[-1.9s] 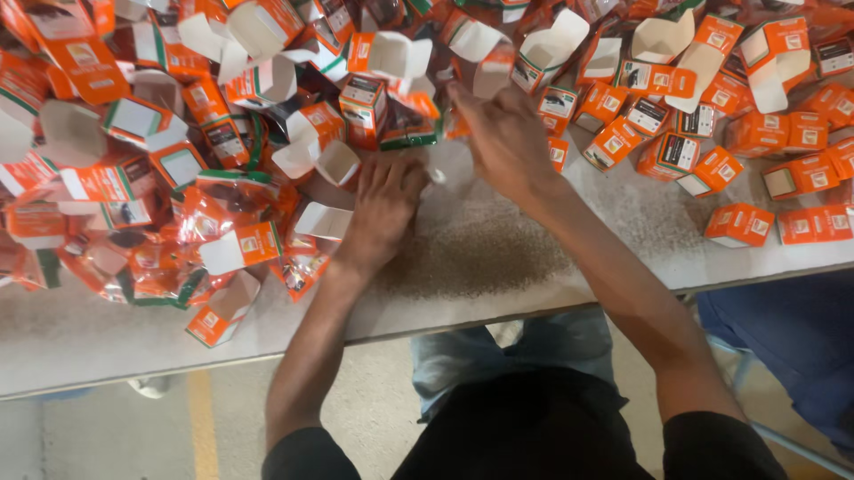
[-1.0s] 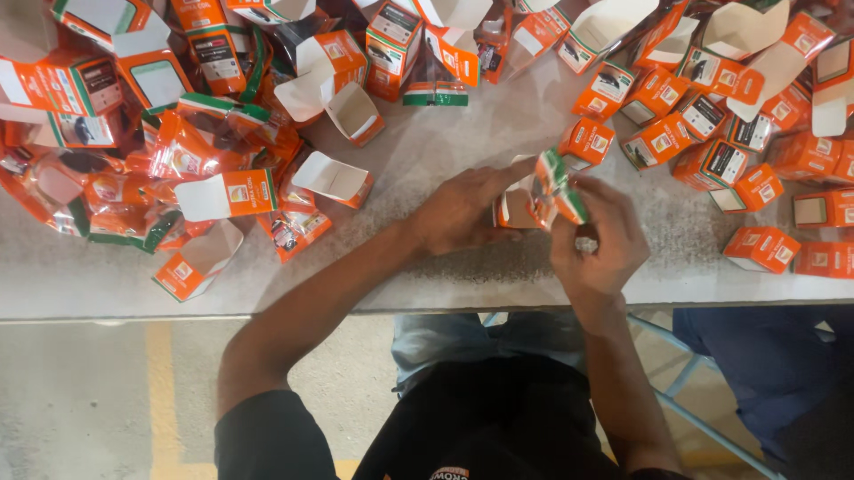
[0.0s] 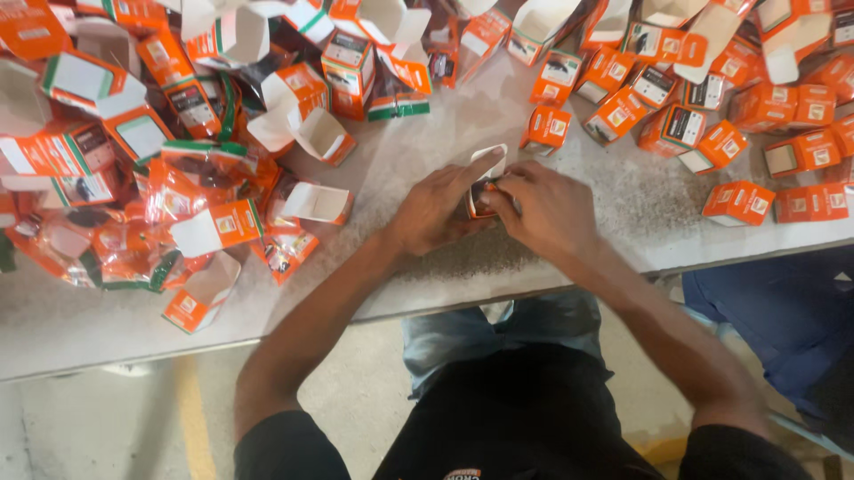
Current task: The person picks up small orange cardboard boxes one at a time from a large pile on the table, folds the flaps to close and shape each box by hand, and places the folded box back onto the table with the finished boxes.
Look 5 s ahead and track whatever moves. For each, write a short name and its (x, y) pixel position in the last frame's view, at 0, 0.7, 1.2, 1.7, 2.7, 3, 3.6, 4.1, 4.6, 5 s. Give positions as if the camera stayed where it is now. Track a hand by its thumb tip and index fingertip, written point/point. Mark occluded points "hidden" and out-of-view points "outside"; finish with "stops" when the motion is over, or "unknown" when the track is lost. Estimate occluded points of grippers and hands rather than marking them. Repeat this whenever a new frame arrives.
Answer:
small orange cardboard box: (484, 193) (491, 188) (498, 197) (500, 189) (505, 185) (506, 181) (501, 189) stops
left hand: (489, 230)/(497, 149) (481, 219)/(473, 163) (482, 221)/(478, 172) (487, 216)/(479, 165) (485, 216)/(499, 177) (492, 214)/(501, 172) (476, 209)/(487, 190) (491, 214)/(494, 195) (487, 205)/(490, 190) (484, 200)/(484, 185)
right hand: (491, 195)/(505, 186) (472, 227)/(497, 177) (482, 228)/(505, 194) (494, 208)/(513, 182) (500, 216)/(504, 179) (505, 213)/(507, 179) (512, 210)/(523, 201) (510, 208)/(509, 191) (504, 210)/(506, 186) (497, 218)/(503, 176)

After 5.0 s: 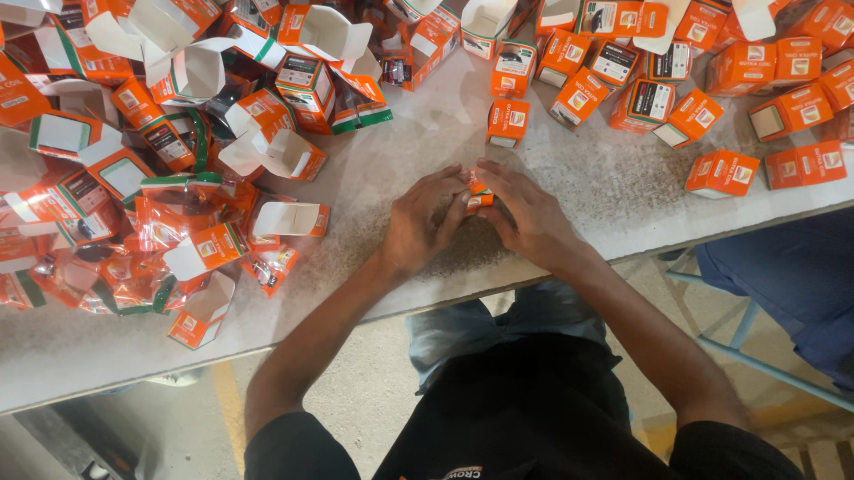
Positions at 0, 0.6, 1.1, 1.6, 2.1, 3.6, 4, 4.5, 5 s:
small orange cardboard box: (478, 192) (476, 189) (481, 190) (627, 145) stops
small orange cardboard box: (292, 220) (292, 220) (292, 220) (292, 220) (332, 179) (468, 204) (472, 196) stops
orange and green plastic packet: (360, 111) (360, 111) (360, 111) (360, 111) (419, 133) (473, 197) (479, 191) (473, 191) (474, 204)
left hand: (464, 199)/(461, 184) (472, 217)/(470, 201) (474, 226)/(480, 206) (325, 225)/(306, 215) (367, 202)/(351, 178) (480, 232)/(473, 155) (487, 228)/(472, 149) (485, 226)/(471, 151) (480, 233)/(461, 165)
right hand: (480, 215)/(478, 173) (489, 203)/(487, 192) (490, 224)/(488, 202) (516, 200)/(512, 168) (420, 174)/(391, 147) (505, 236)/(473, 206) (482, 212)/(487, 183) (478, 196)/(488, 185) (471, 247)/(488, 190)

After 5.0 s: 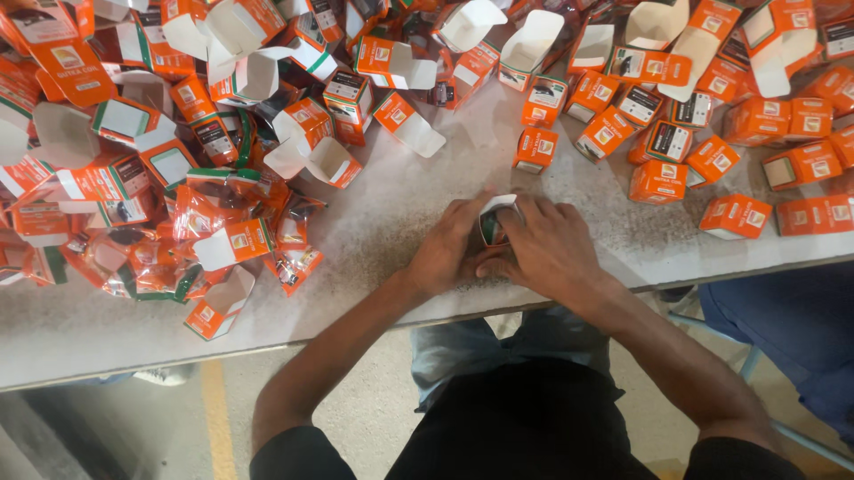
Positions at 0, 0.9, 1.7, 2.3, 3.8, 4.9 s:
small orange cardboard box: (496, 224) (502, 215) (498, 226) (499, 224) (676, 188) (676, 188)
small orange cardboard box: (404, 121) (404, 121) (404, 121) (404, 121) (472, 226) (441, 190)
orange and green plastic packet: hidden hidden hidden hidden (445, 105) (503, 199)
left hand: (494, 257)/(484, 190) (492, 246)/(492, 208) (477, 248)/(490, 233) (489, 256)/(492, 238) (478, 246)/(487, 211) (476, 231)/(473, 160)
right hand: (485, 269)/(506, 216) (504, 241)/(515, 203) (512, 249)/(517, 236) (508, 241)/(509, 229) (454, 118)/(461, 74) (507, 226)/(520, 183)

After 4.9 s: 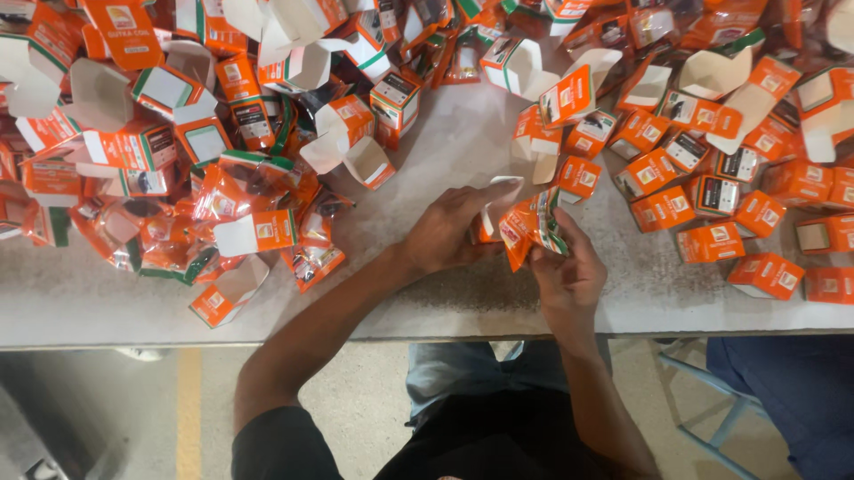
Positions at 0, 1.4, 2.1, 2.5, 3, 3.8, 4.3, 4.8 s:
small orange cardboard box: (494, 213) (502, 227) (509, 212) (511, 216) (509, 216) (500, 214) (503, 227) (504, 233)
orange and green plastic packet: (532, 225) (506, 231) (502, 218) (503, 225) hidden hidden hidden hidden
left hand: (497, 253)/(508, 182) (519, 259)/(525, 187) (515, 243)/(493, 182) (511, 250)/(493, 192) (499, 243)/(507, 210) (484, 237)/(487, 225) (488, 249)/(500, 226) (485, 260)/(492, 244)
right hand: (532, 253)/(552, 212) (518, 230)/(519, 217) (501, 253)/(503, 205) (506, 258)/(510, 213) (512, 248)/(514, 209) (506, 243)/(514, 224) (508, 248)/(506, 228) (513, 261)/(511, 247)

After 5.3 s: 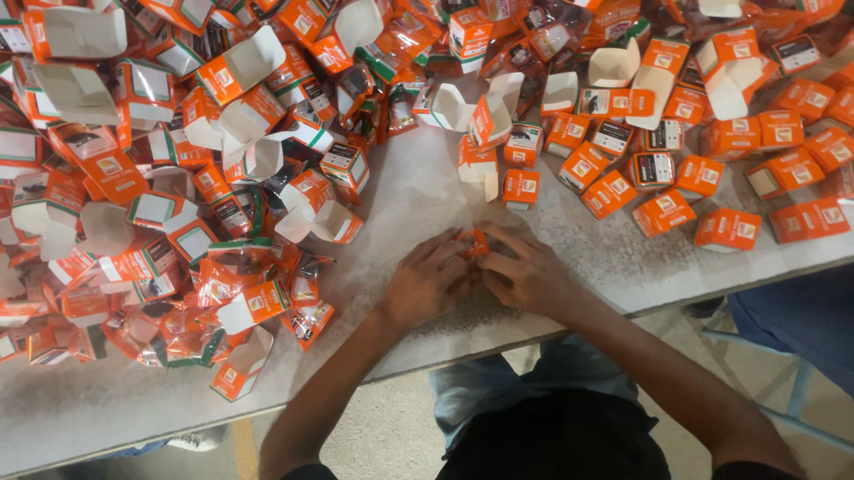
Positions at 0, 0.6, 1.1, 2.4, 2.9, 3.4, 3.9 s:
small orange cardboard box: (663, 213) (663, 213) (772, 167) hidden hidden hidden hidden
small orange cardboard box: (475, 245) (568, 222) (664, 197) (715, 156) stops
small orange cardboard box: hidden hidden hidden (490, 222) (445, 243) (467, 258) (466, 256)
closed orange cardboard box: (727, 229) (730, 228) (836, 160) hidden hidden hidden hidden
closed orange cardboard box: (809, 220) (827, 220) hidden hidden hidden hidden hidden
closed orange cardboard box: (519, 188) (541, 169) (538, 190) hidden hidden hidden hidden
left hand: (467, 281)/(466, 262) (587, 258)/(561, 148) (690, 215)/(654, 115) (490, 252)/(476, 249) (463, 255)/(448, 240) (480, 277)/(469, 260) (480, 284)/(473, 249)
right hand: (485, 274)/(478, 260) (626, 246)/(730, 191) (712, 178)/(810, 82) (531, 129)/(522, 99) (411, 81)/outside (330, 99)/(337, 4) (329, 144)/(331, 71)

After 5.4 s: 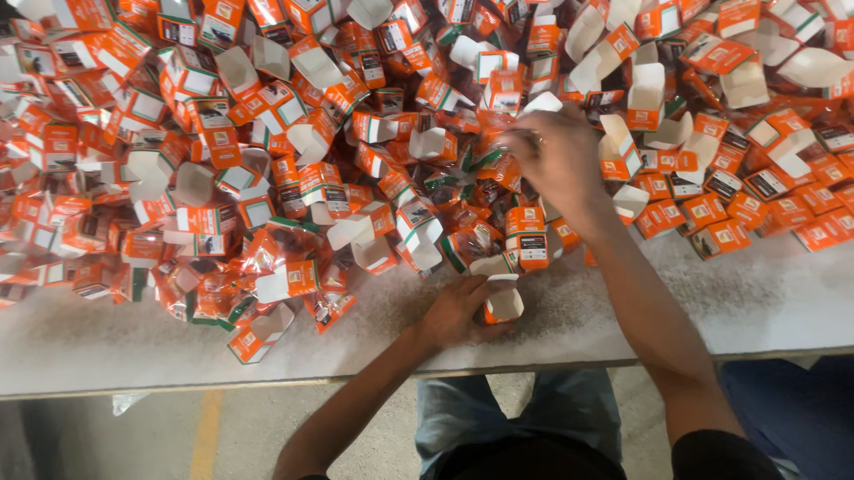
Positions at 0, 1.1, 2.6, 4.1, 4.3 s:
small orange cardboard box: (500, 299) (527, 298) (519, 289) (522, 316) (519, 320)
orange and green plastic packet: (500, 163) (529, 303) (514, 296) hidden hidden
left hand: (510, 328)/(510, 284) (530, 340)/(531, 262) (516, 320)/(496, 274) (514, 336)/(514, 319) (513, 350)/(512, 333)
right hand: (501, 138)/(515, 132) (539, 330)/(542, 303) (508, 329)/(522, 283) (526, 332)/(523, 315) (528, 344)/(524, 325)

